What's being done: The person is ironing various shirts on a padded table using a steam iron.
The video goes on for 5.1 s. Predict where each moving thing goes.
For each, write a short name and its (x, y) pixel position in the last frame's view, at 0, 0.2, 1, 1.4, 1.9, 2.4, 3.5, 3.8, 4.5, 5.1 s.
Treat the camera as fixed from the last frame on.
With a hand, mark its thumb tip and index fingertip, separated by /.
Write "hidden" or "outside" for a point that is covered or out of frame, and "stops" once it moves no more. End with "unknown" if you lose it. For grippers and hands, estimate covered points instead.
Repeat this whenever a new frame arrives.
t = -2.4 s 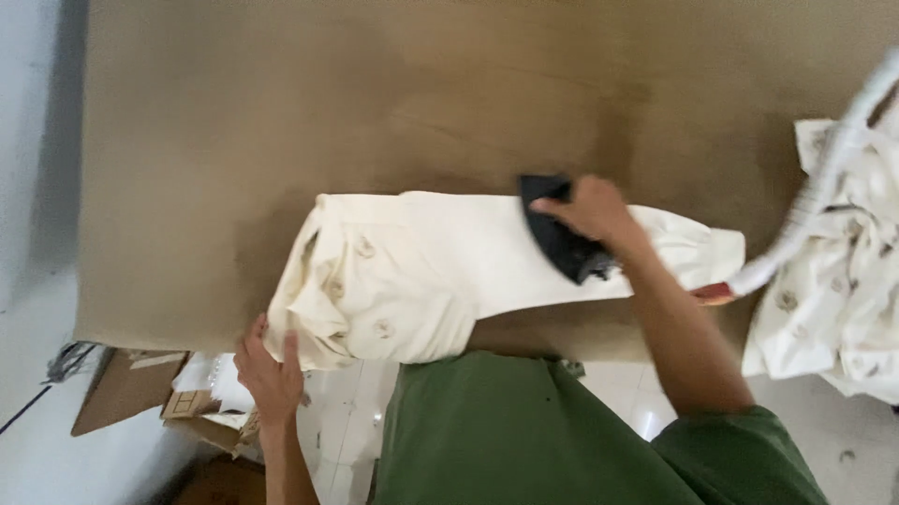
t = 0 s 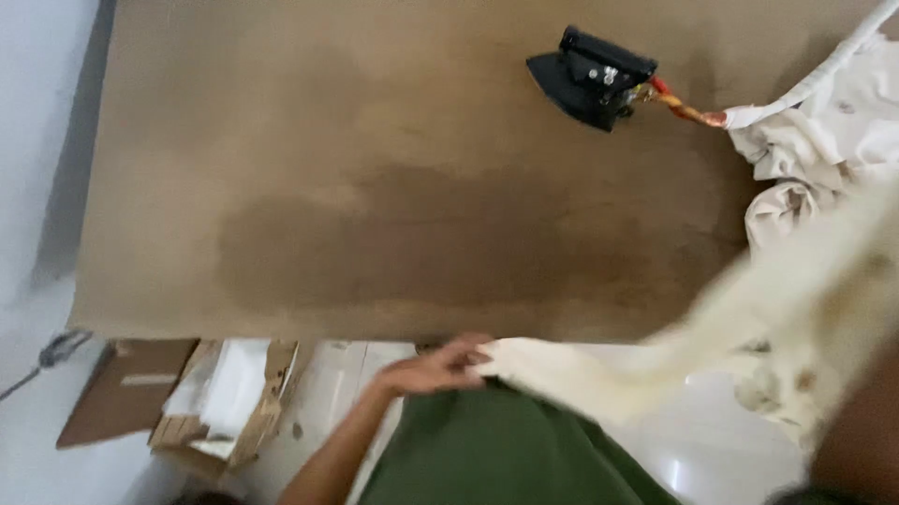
cream shirt with embroidered flowers: (766, 302) (735, 251) (694, 260) (665, 263) (626, 276) (627, 269) (598, 267) (596, 261) (598, 270) (589, 242)
left hand: (474, 366)/(483, 334) (513, 357)/(511, 347) (505, 342)/(499, 339) (362, 301)/(368, 295) (307, 296)/(295, 305) (334, 299)/(329, 330) (260, 245)/(258, 254) (277, 242)/(259, 256) (278, 248)/(265, 256) (283, 245)/(259, 247)

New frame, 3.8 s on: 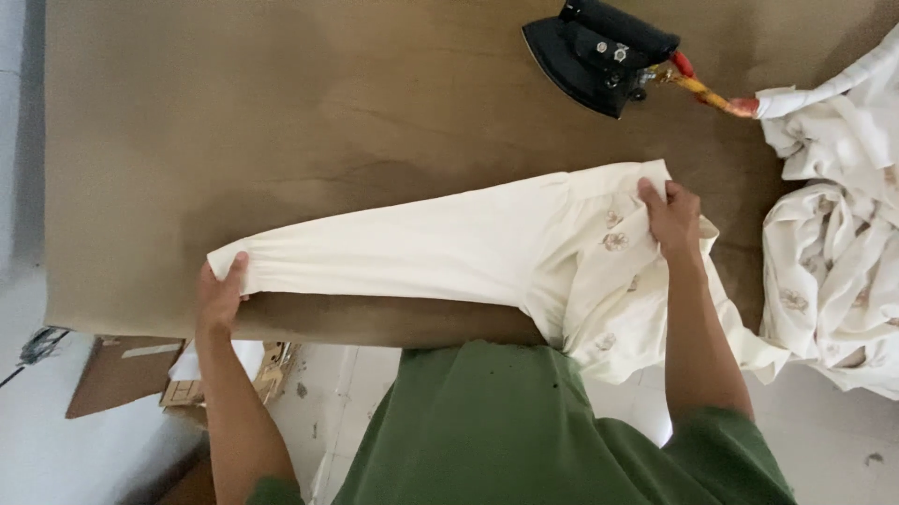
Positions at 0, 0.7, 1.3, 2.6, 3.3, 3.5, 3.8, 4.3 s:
black steam iron: (597, 56) (597, 56) (592, 50) (243, 286) (343, 255) (420, 207) (415, 288) (513, 151)
cream shirt with embroidered flowers: (590, 260) (589, 272) (577, 250) (545, 261) stops
left hand: (247, 248)/(233, 258) (249, 252)/(238, 259) (254, 250)/(231, 251) (174, 287)/(168, 273) (244, 258)/(231, 233) (277, 258)/(252, 229) (282, 259)/(257, 234) (267, 264)/(253, 247)
right hand: (645, 187)/(652, 198) (570, 183)/(590, 190) (554, 22)/(584, 36) (183, 311)/(226, 291) (282, 254)/(335, 242) (360, 190)/(411, 187) (358, 299)/(401, 283) (466, 132)/(515, 118)

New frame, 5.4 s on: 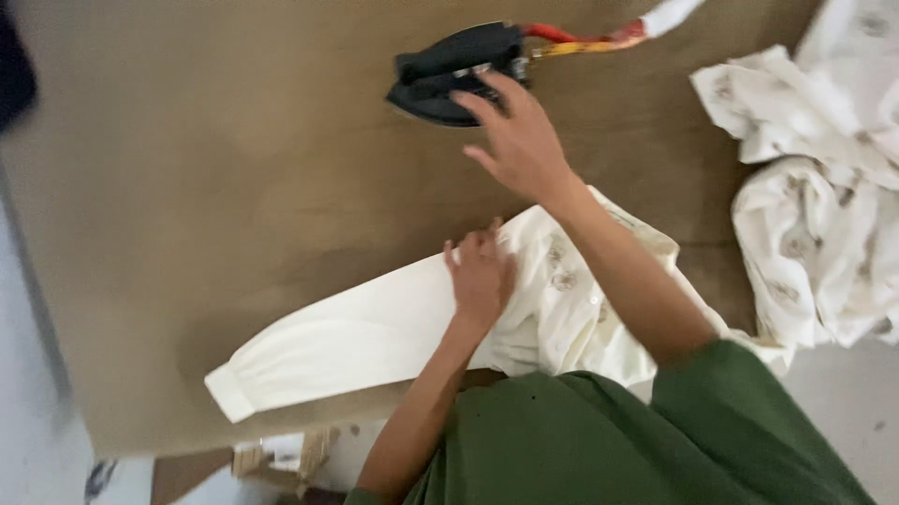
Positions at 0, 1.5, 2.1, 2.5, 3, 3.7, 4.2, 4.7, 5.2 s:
black steam iron: (458, 76) (458, 76) (458, 76) (458, 76) (458, 76) (458, 76) (458, 76) (465, 84) (415, 175)
cream shirt with embroidered flowers: (541, 302) (430, 450) (435, 314) (429, 325) (446, 284) (446, 298) (449, 293) (436, 299) (436, 299)
left hand: (509, 255)/(494, 223) (164, 504)/outside (205, 385)/(176, 365) (165, 355)/(87, 348) (298, 422)/(292, 417) (281, 418)/(251, 419) (389, 215)/(378, 194) (360, 191)/(351, 181) (408, 288)/(401, 283)
right hand: (480, 152)/(470, 98) (749, 300)/(776, 311) (656, 271)/(695, 221) (766, 213)/(803, 174) (627, 319)/(640, 320) (624, 324)/(650, 304) (453, 198)/(452, 177) (405, 112)/(399, 65) (333, 203)/(375, 166)

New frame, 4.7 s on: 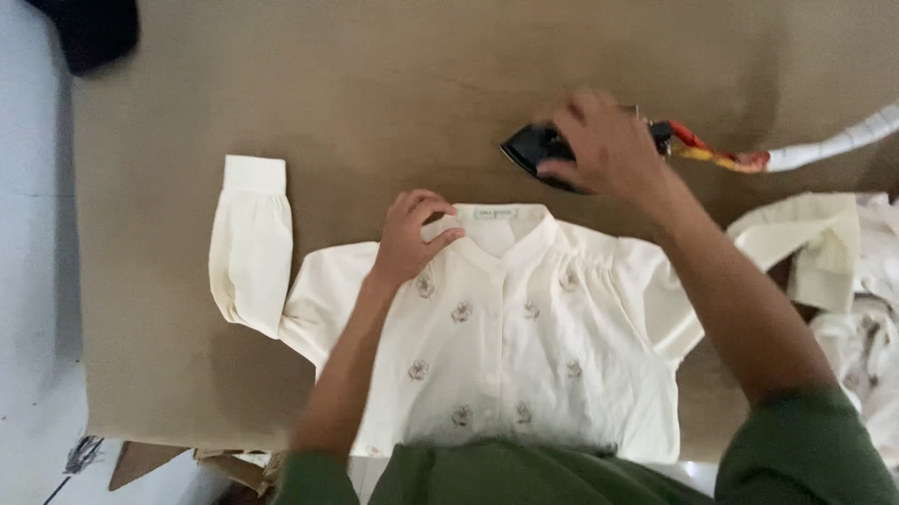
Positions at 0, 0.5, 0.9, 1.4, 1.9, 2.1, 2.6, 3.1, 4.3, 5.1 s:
black steam iron: (579, 151) (499, 226) (523, 131) (537, 368) (510, 362) (522, 358) (440, 296) (438, 384) (611, 478) (743, 418)
cream shirt with embroidered flowers: (499, 337) (499, 337) (492, 360) (480, 348) (458, 365) (465, 350) (461, 354) (485, 333) (485, 333) (490, 344)
left hand: (465, 233)/(454, 218) (479, 335)/(472, 327) (501, 283)/(508, 263) (503, 284)/(496, 258) (505, 254)/(488, 253) (470, 208)/(467, 205) (428, 215)/(413, 220) (324, 247)/(320, 252) (634, 376)/(627, 341) (608, 257)/(601, 229)
right hand: (536, 172)/(543, 128) (443, 241)/(485, 211) (507, 155)/(543, 142) (543, 396)/(556, 382) (480, 336)/(515, 329) (492, 342)/(530, 333) (396, 308)/(430, 283) (387, 417)/(410, 375) (584, 495)/(606, 468) (743, 428)/(767, 419)

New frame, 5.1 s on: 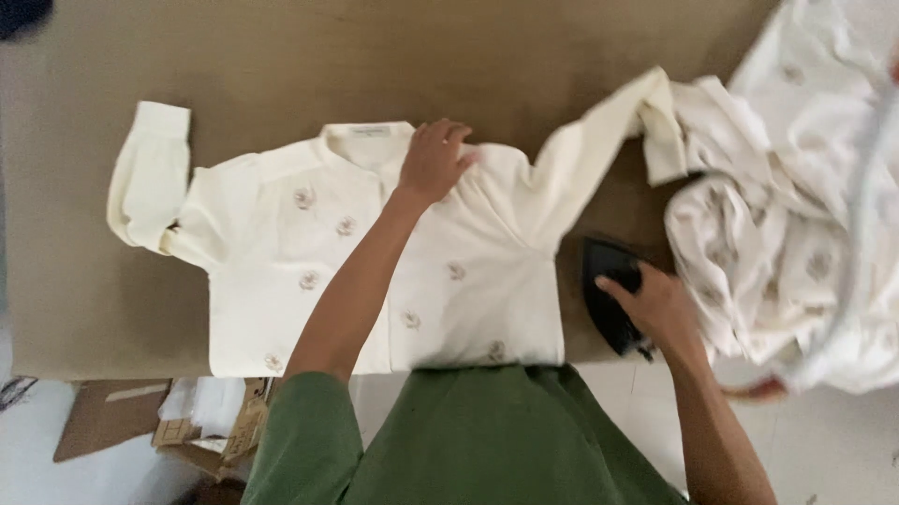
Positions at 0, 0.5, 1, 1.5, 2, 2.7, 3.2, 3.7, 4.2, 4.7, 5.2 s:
black steam iron: (618, 295) (478, 205) (482, 302) (613, 266) (617, 229) (617, 229) (617, 229) (617, 229) (617, 229) (605, 227) (543, 124)
cream shirt with embroidered flowers: (391, 260) (395, 269) (393, 259) (388, 255) (390, 265) (373, 121) (392, 155) (366, 142) (369, 126) (373, 160) (373, 160)
left hand: (477, 154)/(470, 131) (476, 144)/(462, 136) (476, 128)/(465, 128) (322, 233)/(319, 236) (273, 145)/(268, 151) outside (266, 138)/(242, 120) (459, 255)/(449, 220) (468, 258)/(451, 229) (565, 274)/(558, 233) (576, 289)/(563, 245)
right hand: (593, 283)/(627, 283) (431, 184)/(470, 190) (437, 309)/(466, 296) (599, 222)/(637, 231) (467, 147)/(493, 133) outside (607, 145)/(626, 126) (544, 155)/(560, 148) (546, 276)/(562, 274) (591, 217)/(617, 201) (511, 89)/(550, 76)

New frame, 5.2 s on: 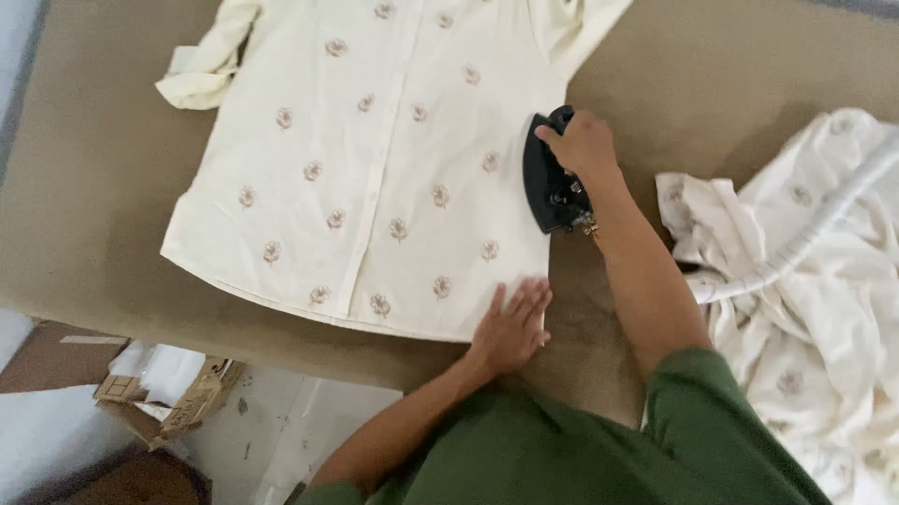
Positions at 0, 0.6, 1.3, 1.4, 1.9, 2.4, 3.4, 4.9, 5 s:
black steam iron: (558, 174) (528, 315) (411, 337) (432, 342) (586, 326) (573, 293) (352, 155) (179, 271) (170, 269)
cream shirt with embroidered flowers: (386, 147) (386, 147) (386, 147) (386, 147) (386, 147) (386, 147) (374, 115) (279, 145) (279, 145)
left hand: (551, 337)/(549, 292) (434, 340)/(417, 301) (313, 332)/(302, 313) (311, 331)/(298, 316) (322, 328)/(311, 322) (344, 312)/(346, 300) (351, 309)/(351, 306) (148, 235)/(122, 225) (141, 215)/(119, 206)
right hand: (536, 134)/(574, 131) (497, 299)/(529, 288) (362, 350)/(385, 315) (379, 355)/(406, 323) (565, 293)/(596, 303) (412, 301)/(419, 288) (362, 121)/(387, 167) (139, 268)/(195, 247) (124, 266)/(182, 253)

